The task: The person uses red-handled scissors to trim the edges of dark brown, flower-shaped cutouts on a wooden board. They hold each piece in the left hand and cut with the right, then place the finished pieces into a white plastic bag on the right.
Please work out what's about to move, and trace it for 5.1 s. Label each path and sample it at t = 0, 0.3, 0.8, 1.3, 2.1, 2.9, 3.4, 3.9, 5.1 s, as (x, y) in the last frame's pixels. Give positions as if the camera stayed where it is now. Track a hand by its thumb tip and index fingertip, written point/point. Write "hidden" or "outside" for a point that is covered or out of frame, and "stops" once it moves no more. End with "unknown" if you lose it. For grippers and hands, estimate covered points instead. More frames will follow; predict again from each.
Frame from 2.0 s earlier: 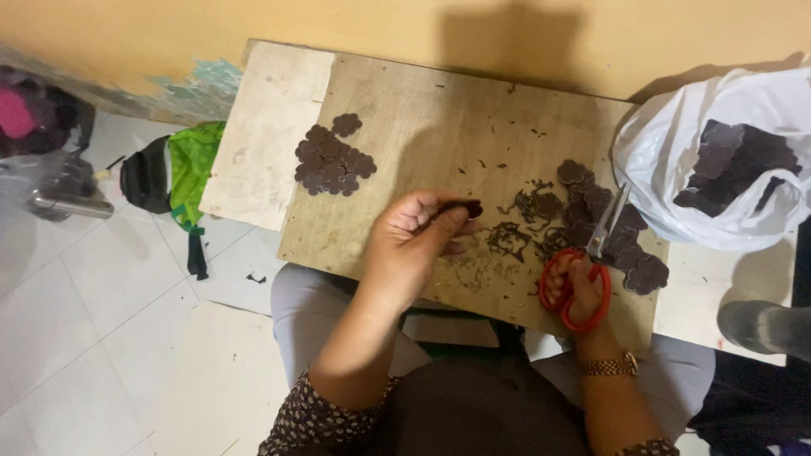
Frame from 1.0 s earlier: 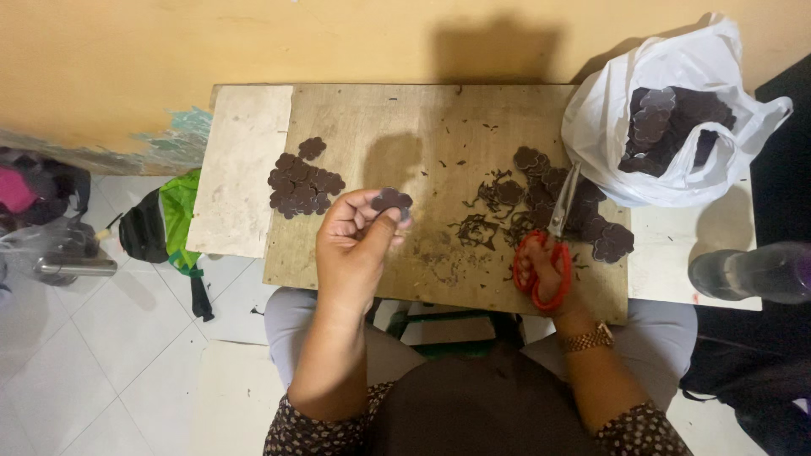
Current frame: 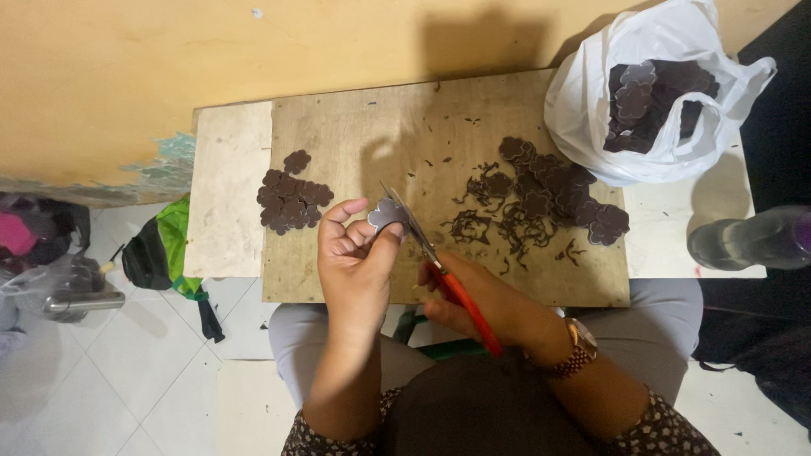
red-handled scissors: (435, 263) (435, 263) (434, 261) (436, 261) (453, 255) (437, 275) (438, 279) (436, 264) (441, 275)
dark brown flower cutout: (388, 217) (388, 217) (388, 215) (388, 213) (390, 228) (385, 233) (388, 236) (404, 215) (407, 219)
left hand: (391, 231)/(365, 204) (391, 230)/(363, 208) (393, 228)/(363, 214) (393, 227)/(364, 215) (389, 234)/(389, 223) (388, 242)/(382, 231) (388, 249)/(360, 228) (394, 233)/(392, 225) (392, 236)/(361, 222)
right hand: (422, 313)/(425, 284) (423, 313)/(426, 283) (430, 305)/(429, 283) (430, 295)/(433, 279) (450, 292)/(439, 267) (433, 319)/(429, 292) (435, 323)/(441, 300) (430, 302)/(426, 278) (440, 318)/(434, 294)

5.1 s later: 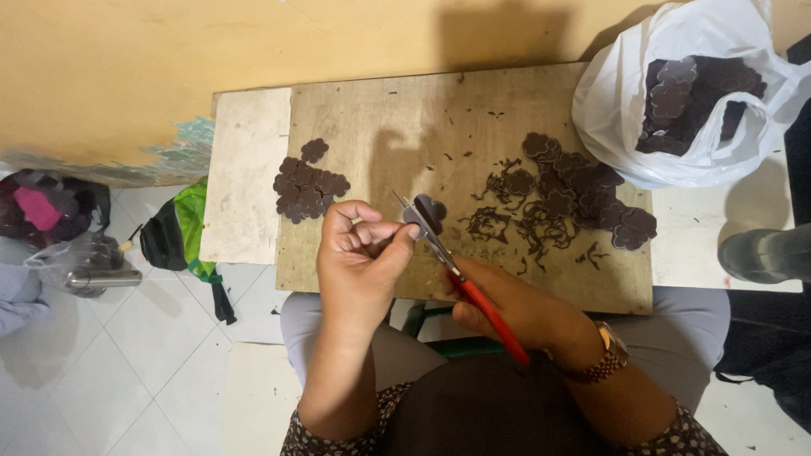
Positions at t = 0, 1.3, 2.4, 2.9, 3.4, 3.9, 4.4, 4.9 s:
red-handled scissors: (456, 272) (454, 265) (517, 205) (516, 189) (496, 184) (516, 198) (458, 259) (448, 268)
dark brown flower cutout: (424, 214) (425, 208) (435, 213) (430, 234) (428, 240) (404, 225) (391, 212) (400, 217)
left hand: (408, 230)/(377, 215) (409, 227)/(376, 221) (425, 229)/(418, 228) (433, 239)/(440, 232) (426, 245)/(435, 240) (403, 228)/(406, 223) (388, 226)/(383, 206) (400, 231)/(379, 200)
right hand: (454, 317)/(447, 291) (446, 299)/(453, 290) (453, 231)/(480, 225) (460, 245)/(485, 232) (458, 245)/(472, 223) (466, 236)/(483, 235) (433, 309)/(442, 277) (430, 312)/(435, 291)

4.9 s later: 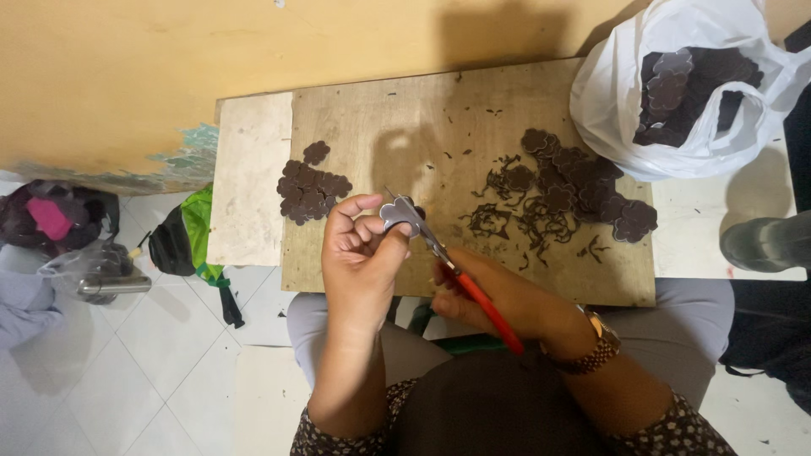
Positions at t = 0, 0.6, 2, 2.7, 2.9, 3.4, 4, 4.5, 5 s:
red-handled scissors: (450, 265) (448, 262) (512, 194) (528, 191) (530, 208) (565, 220) (588, 217) (591, 220) (581, 219)
dark brown flower cutout: (402, 215) (404, 217) (428, 223) (423, 208) (403, 203) (385, 193) (321, 201) (324, 197) (327, 193)
left hand: (401, 229)/(380, 199) (406, 232)/(380, 202) (425, 234)/(412, 218) (419, 223)/(415, 211) (407, 214)/(404, 199) (408, 211)/(388, 180) (346, 202)/(311, 195) (370, 169)/(315, 152) (386, 176)/(346, 155)
right hand: (433, 308)/(438, 288) (439, 293)/(446, 286) (454, 234)/(475, 218) (479, 212)/(488, 214) (491, 231)/(503, 230) (531, 239)/(539, 239) (551, 233)/(563, 241) (552, 236)/(563, 244) (547, 233)/(553, 243)

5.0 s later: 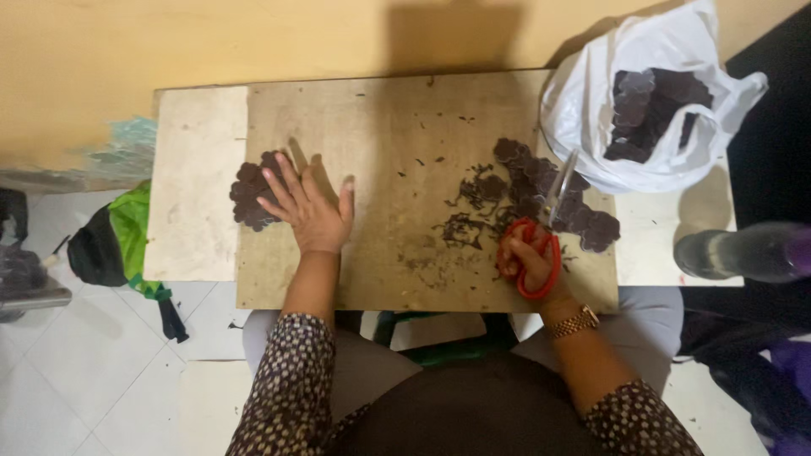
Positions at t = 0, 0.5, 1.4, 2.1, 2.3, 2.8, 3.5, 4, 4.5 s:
red-handled scissors: (545, 225) (548, 220) (602, 174) (617, 236) (611, 222) (556, 234) (498, 260) stops
dark brown flower cutout: (490, 187) (490, 187) (517, 200) (499, 217) (498, 223) (471, 199) (466, 207) (464, 208) (460, 203)
left hand: (351, 179)/(307, 156) (486, 192)/(475, 166) (501, 186)/(511, 190) (474, 217)/(497, 187) (471, 226)/(499, 194) (463, 210)/(460, 189) (467, 215)/(461, 194) (463, 212)/(453, 209) (458, 207)/(450, 203)
right hand: (513, 239)/(519, 249) (522, 226)/(520, 239) (531, 202)/(560, 197) (541, 233)/(569, 234) (529, 240)/(558, 232) (503, 267)/(517, 245) (471, 291)/(467, 260) (465, 296)/(462, 267) (468, 304)/(465, 272)

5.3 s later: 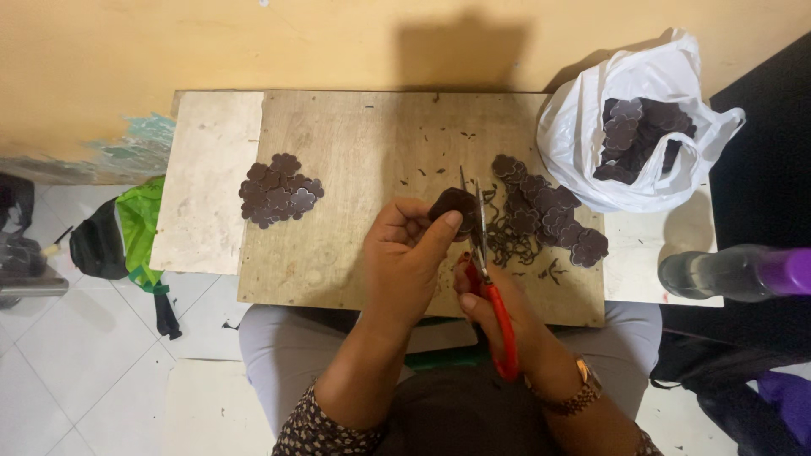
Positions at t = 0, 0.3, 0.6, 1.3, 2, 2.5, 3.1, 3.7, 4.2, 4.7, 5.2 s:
dark brown flower cutout: (455, 212) (450, 211) (446, 211) (441, 211) (436, 216) (433, 220) (435, 222) (437, 227) (451, 229) stops
left hand: (451, 217)/(443, 213) (451, 225)/(436, 210) (447, 223)/(431, 211) (444, 221)/(430, 211) (437, 228)/(425, 209) (431, 233)/(418, 208) (434, 232)/(417, 209) (437, 235)/(420, 214) (452, 239)/(444, 231) (461, 240)/(458, 235) (459, 238)/(459, 229)
right hand: (465, 300)/(459, 290) (458, 307)/(451, 281) (455, 308)/(450, 278) (461, 292)/(459, 292) (460, 297)/(470, 301) (456, 298)/(468, 302) (458, 297)/(472, 302) (463, 305)/(468, 303) (472, 318)/(451, 287) (487, 318)/(455, 276) (489, 317)/(464, 290)

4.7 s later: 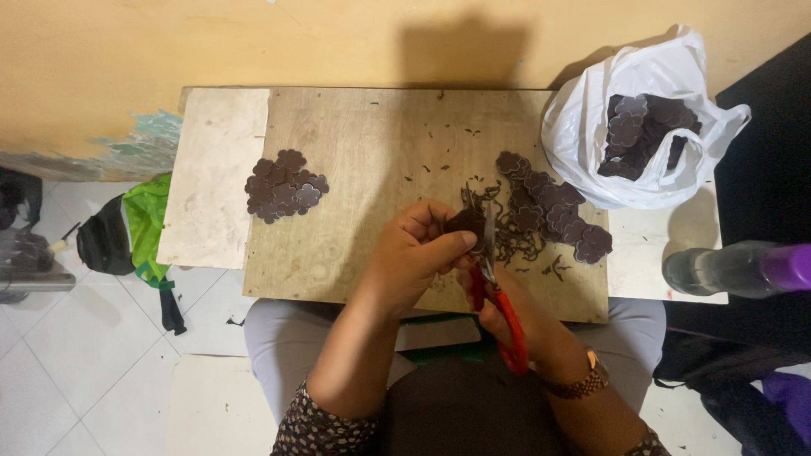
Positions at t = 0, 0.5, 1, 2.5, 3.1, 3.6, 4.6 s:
dark brown flower cutout: (464, 227) (459, 227) (454, 230) (473, 244) (471, 244) (472, 235) (476, 233)
left hand: (465, 236)/(462, 230) (463, 234)/(463, 225) (458, 238)/(458, 229) (474, 246)/(475, 245) (470, 242)/(474, 237) (473, 234)/(473, 228) (477, 228)/(477, 223)
right hand: (490, 313)/(459, 272) (492, 312)/(468, 286) (498, 317)/(467, 303) (500, 321)/(466, 293) (505, 316)/(468, 293) (506, 311)/(482, 284) (486, 286)/(477, 290)

